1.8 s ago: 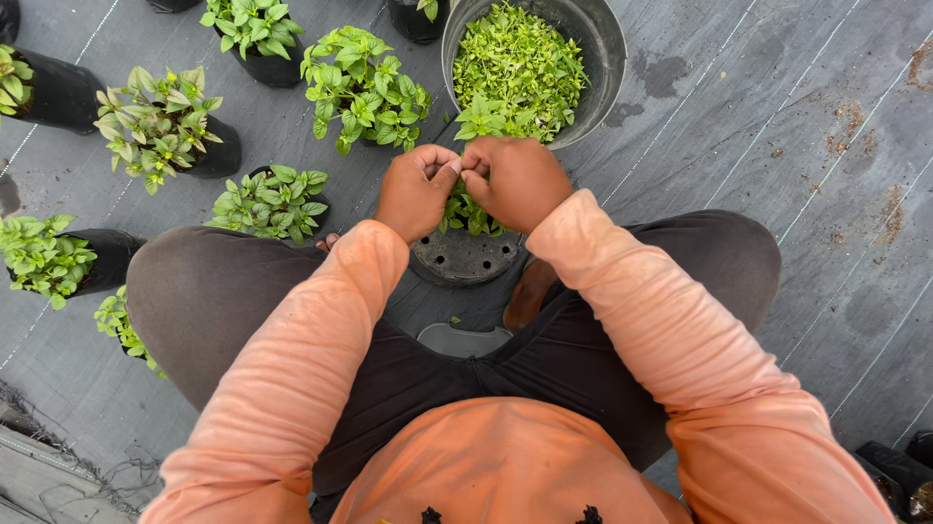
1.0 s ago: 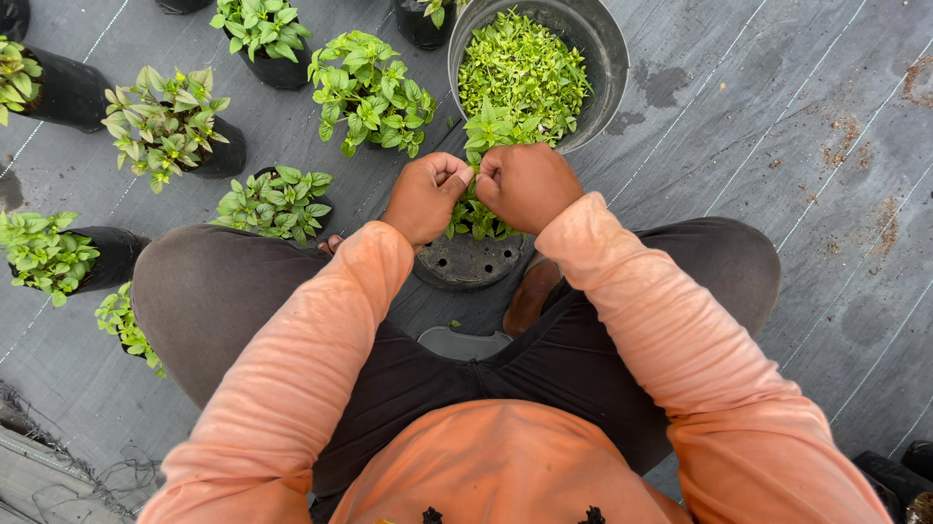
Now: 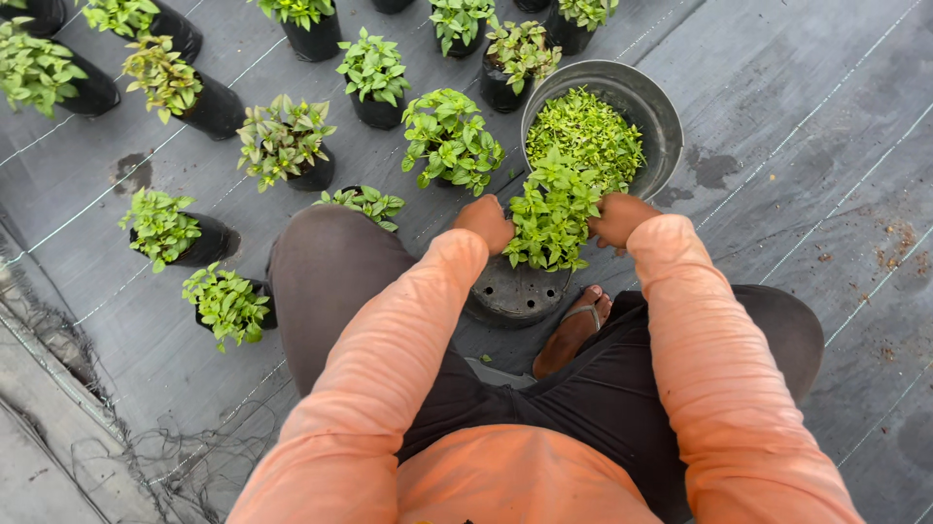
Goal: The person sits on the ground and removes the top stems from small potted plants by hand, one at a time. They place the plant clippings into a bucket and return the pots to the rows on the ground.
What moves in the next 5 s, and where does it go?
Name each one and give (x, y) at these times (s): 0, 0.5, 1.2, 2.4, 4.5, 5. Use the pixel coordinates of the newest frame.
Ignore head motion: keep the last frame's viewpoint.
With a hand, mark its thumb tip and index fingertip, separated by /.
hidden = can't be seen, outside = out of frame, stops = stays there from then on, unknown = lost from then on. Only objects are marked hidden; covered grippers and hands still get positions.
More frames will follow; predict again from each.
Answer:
bright green plant in black pot: (553, 218) (551, 215) (550, 188) (404, 145) (104, 169) (105, 168)
left hand: (516, 229)/(503, 227) (477, 223)/(485, 233) (505, 224)/(505, 234) (372, 188)/(375, 208) (100, 182)/(82, 194) (100, 130)/(69, 127)
right hand: (587, 235)/(602, 248) (584, 244)/(583, 256) (591, 205)/(593, 214) (439, 153)/(453, 171) unknown

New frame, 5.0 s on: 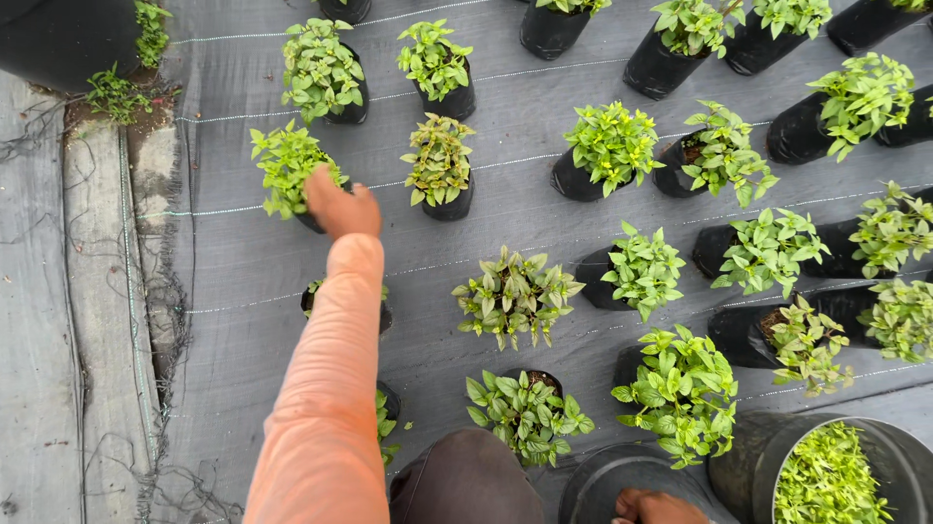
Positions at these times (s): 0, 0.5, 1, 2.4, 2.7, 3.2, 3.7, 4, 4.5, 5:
purple-green plant in black pot: (442, 167) (442, 167) (451, 166) outside outside outside outside stops
left hand: (360, 191)/(336, 175) (438, 202)/(439, 229) (458, 204)/(463, 226) outside outside outside outside outside outside outside

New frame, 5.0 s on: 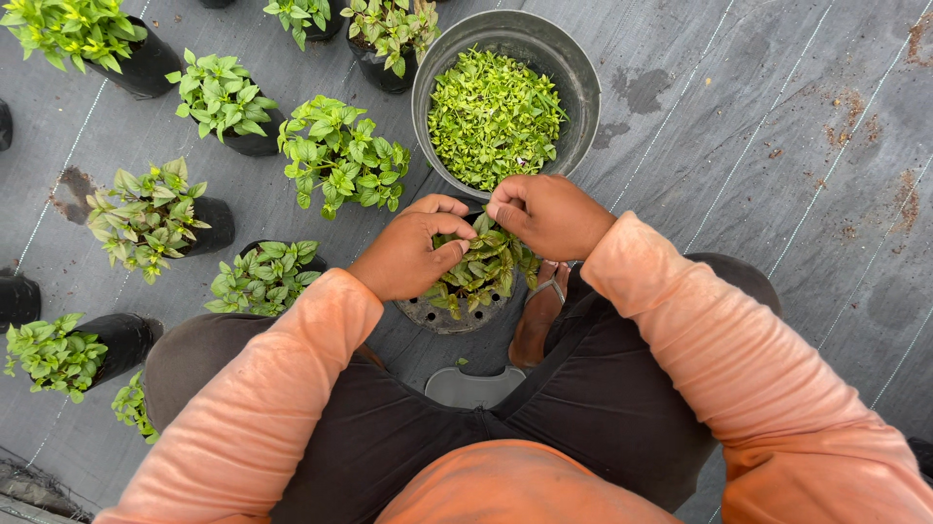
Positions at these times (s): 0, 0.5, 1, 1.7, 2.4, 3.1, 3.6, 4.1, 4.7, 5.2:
left hand: (462, 244)/(474, 245) (464, 250)/(477, 251) (435, 222)/(441, 216) (450, 261)/(458, 261) (462, 274)/(471, 273) (470, 259)/(473, 256) (470, 261)/(477, 258) (467, 259)/(476, 256) (424, 235)/(418, 218) (434, 256)/(445, 254)
right hand: (497, 220)/(499, 228) (488, 248)/(497, 253) (530, 172)/(529, 139) (474, 260)/(473, 254) (476, 261)/(486, 266) (495, 263)/(488, 256) (489, 261)/(499, 261) (490, 240)/(498, 249) (526, 161)/(516, 122) (456, 265)/(452, 246)

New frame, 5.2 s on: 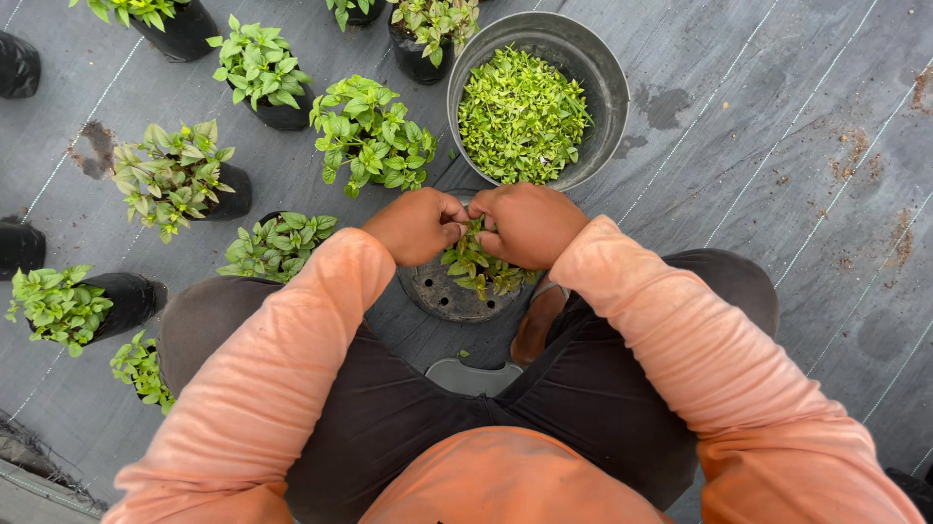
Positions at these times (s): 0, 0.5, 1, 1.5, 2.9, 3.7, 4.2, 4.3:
left hand: (460, 235)/(469, 236) (464, 233)/(473, 231) (464, 238)/(473, 234) (469, 224)/(478, 201) (520, 243)/(520, 251) stops
right hand: (484, 243)/(481, 226) (490, 242)/(490, 233) (487, 229)/(492, 234) (567, 123)/(581, 87) (525, 262)/(534, 265) (540, 249)/(538, 256) (528, 267)/(534, 262) (527, 265)/(534, 266)

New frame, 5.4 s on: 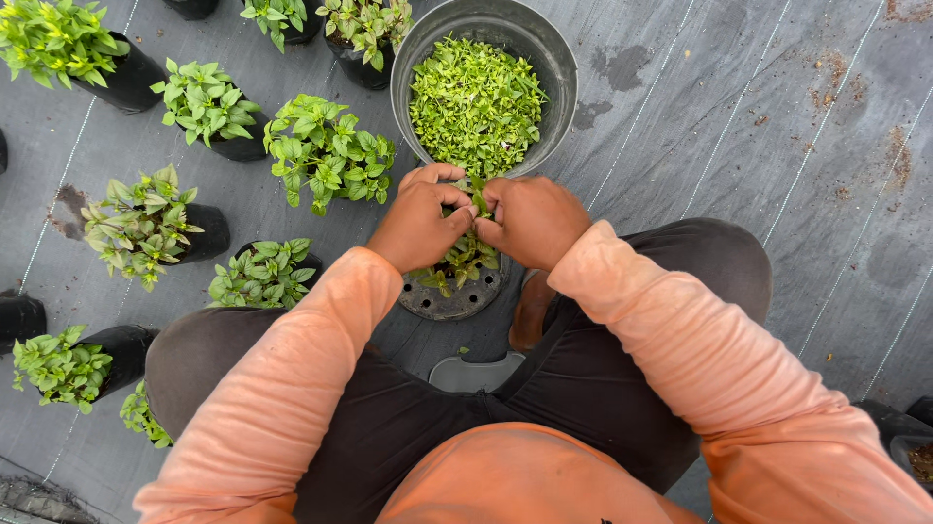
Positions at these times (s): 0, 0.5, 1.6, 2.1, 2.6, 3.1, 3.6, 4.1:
right hand: (481, 235)/(498, 221) (491, 229)/(494, 230) (490, 225)/(498, 229) (494, 233)/(496, 232) (527, 159)/(521, 143) (501, 212)/(497, 205) (493, 236)/(500, 229) (492, 228)/(501, 233)

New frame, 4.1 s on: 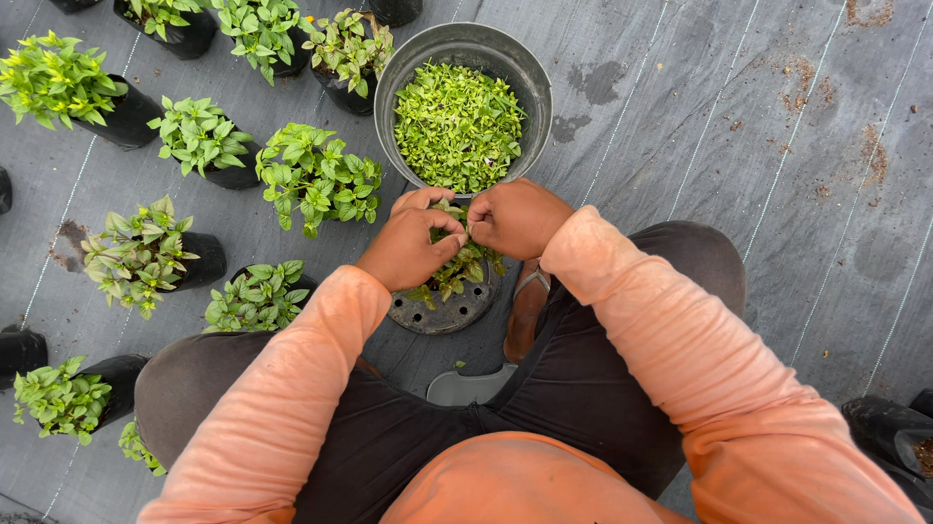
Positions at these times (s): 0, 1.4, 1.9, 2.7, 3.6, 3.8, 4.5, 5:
left hand: (458, 239)/(466, 242) (448, 227)/(446, 206) (446, 229)/(451, 205) (469, 227)/(478, 206) (465, 234)/(472, 235) (465, 235)/(473, 234) (487, 245)/(481, 240) (471, 259)/(473, 259)
right hand: (473, 238)/(482, 244) (472, 226)/(472, 227) (474, 226)/(476, 228) (502, 212)/(498, 195) (481, 230)/(485, 233) (483, 229)/(487, 232) (504, 263)/(510, 250) (492, 263)/(503, 270)

